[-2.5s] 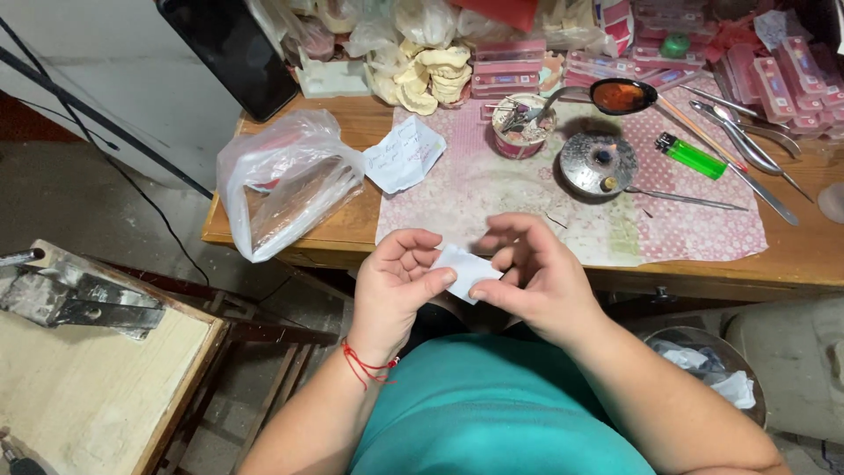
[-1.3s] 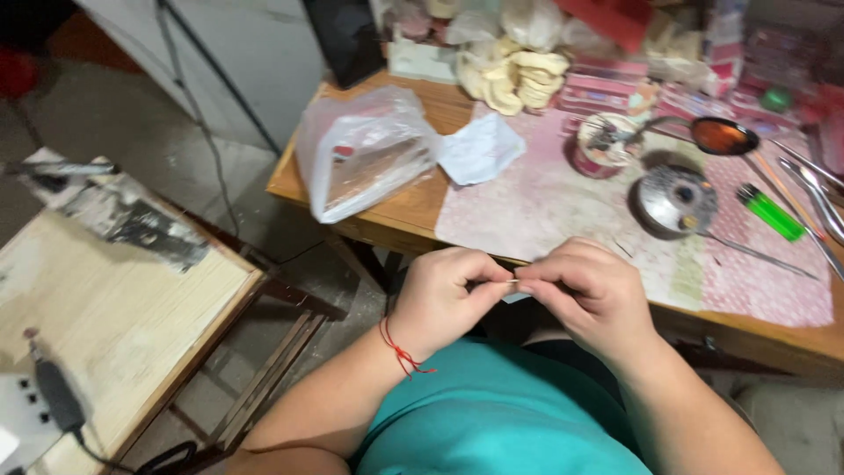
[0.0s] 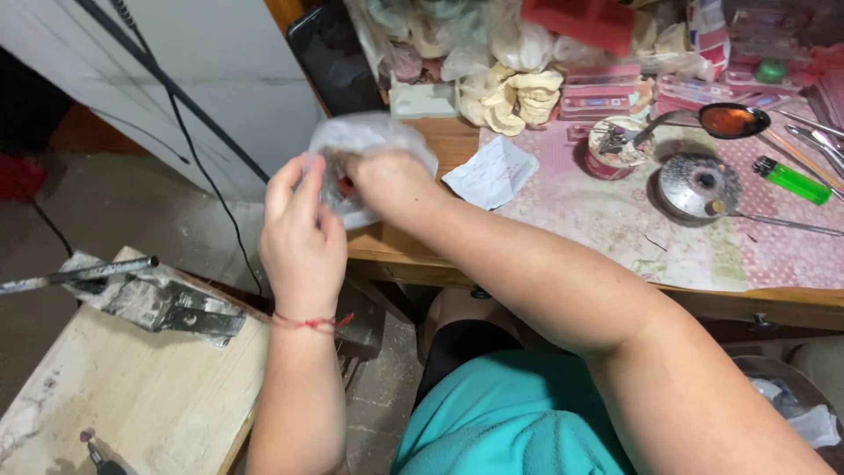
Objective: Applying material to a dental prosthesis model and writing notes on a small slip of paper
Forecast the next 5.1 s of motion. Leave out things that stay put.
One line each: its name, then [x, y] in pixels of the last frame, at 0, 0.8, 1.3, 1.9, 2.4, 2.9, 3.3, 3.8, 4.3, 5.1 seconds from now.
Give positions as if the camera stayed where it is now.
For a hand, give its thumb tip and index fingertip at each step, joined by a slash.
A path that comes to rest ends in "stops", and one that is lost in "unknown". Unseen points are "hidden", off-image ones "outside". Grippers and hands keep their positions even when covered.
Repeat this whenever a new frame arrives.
white paper slip with handwriting: [491, 173] [484, 176] [611, 271] [694, 293] [737, 299] [812, 113] [839, 89] outside outside outside
translucent plastic bag: [369, 152] [362, 188] stops
small pink cup with white filling: [616, 146] [616, 146] [616, 146] [616, 146] [616, 146] [616, 146] [616, 146] [630, 150] [624, 148] [651, 138]
bent metal spoon with orange wax: [727, 120] [727, 120] [727, 120] [727, 120] [727, 120] [727, 120] [727, 120] [728, 115] [720, 111] [752, 96]
small green cap: [770, 70] [770, 70] [770, 70] [770, 70] [770, 70] [770, 70] [770, 70] [770, 70] [812, 51] [713, 171]
left hand: [322, 209]/[322, 168] [457, 255]/[459, 221] [581, 253]/[591, 247] [682, 273]/[724, 268] [709, 295]/[767, 277] [606, 204]/[624, 177] [588, 175]/[608, 148] [628, 175]/[679, 87] [626, 174]/[668, 83] [648, 166]/[689, 82]
right hand: [355, 185]/[343, 161] [509, 190]/[499, 182] [643, 248]/[634, 244] [709, 275]/[706, 270] [753, 307]/[803, 312] outside outside outside [813, 62]/[827, 48] [681, 215]/[738, 166]

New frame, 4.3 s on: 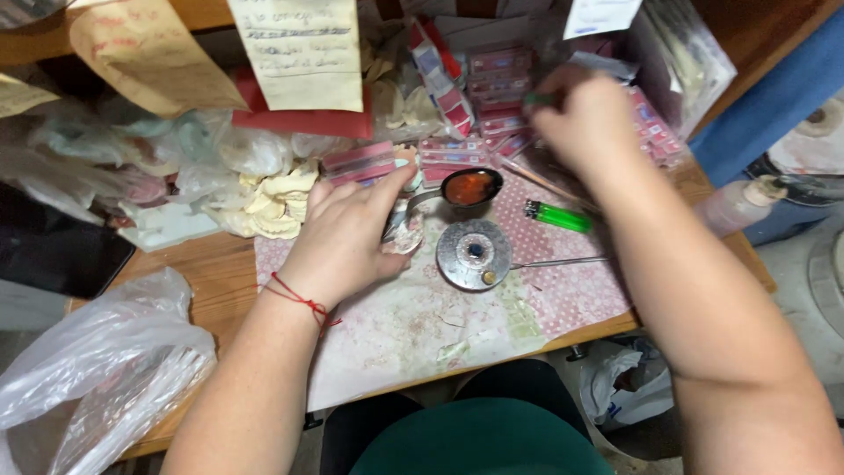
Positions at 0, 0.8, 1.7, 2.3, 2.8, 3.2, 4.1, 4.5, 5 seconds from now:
small pink cup with white filling: [404, 231] [424, 215] [455, 190] [456, 191] [446, 195] stops
bent metal spoon with orange wax: [466, 186] [487, 166] [513, 134] [515, 135] [508, 140] stops
round metal alcohol burner: [473, 255] [473, 254] [521, 177] stops
small green cap: [535, 100] [478, 247] [530, 168] stops
thin metal wax carver: [561, 261] [561, 261] [561, 261] [561, 261] [561, 261] [561, 261] [605, 205] hidden hidden
translucent squeeze bottle with nozzle: [738, 206] [738, 206] [738, 206] [738, 206] [714, 239] [709, 202] [694, 183] stops
left hand: [406, 264]/[410, 168] [425, 251]/[425, 169] [459, 226]/[456, 155] [464, 231]/[458, 154] [458, 245]/[442, 206] [516, 284]/[516, 271] [542, 461]/[540, 418] outside/[360, 467] outside
right hand: [539, 111]/[545, 96] [464, 298]/[497, 237] [516, 213]/[560, 164] [597, 224]/[617, 216] [695, 262]/[755, 229] [705, 214]/[749, 191] [632, 240]/[622, 225] [553, 245]/[553, 234] outside/[252, 454]

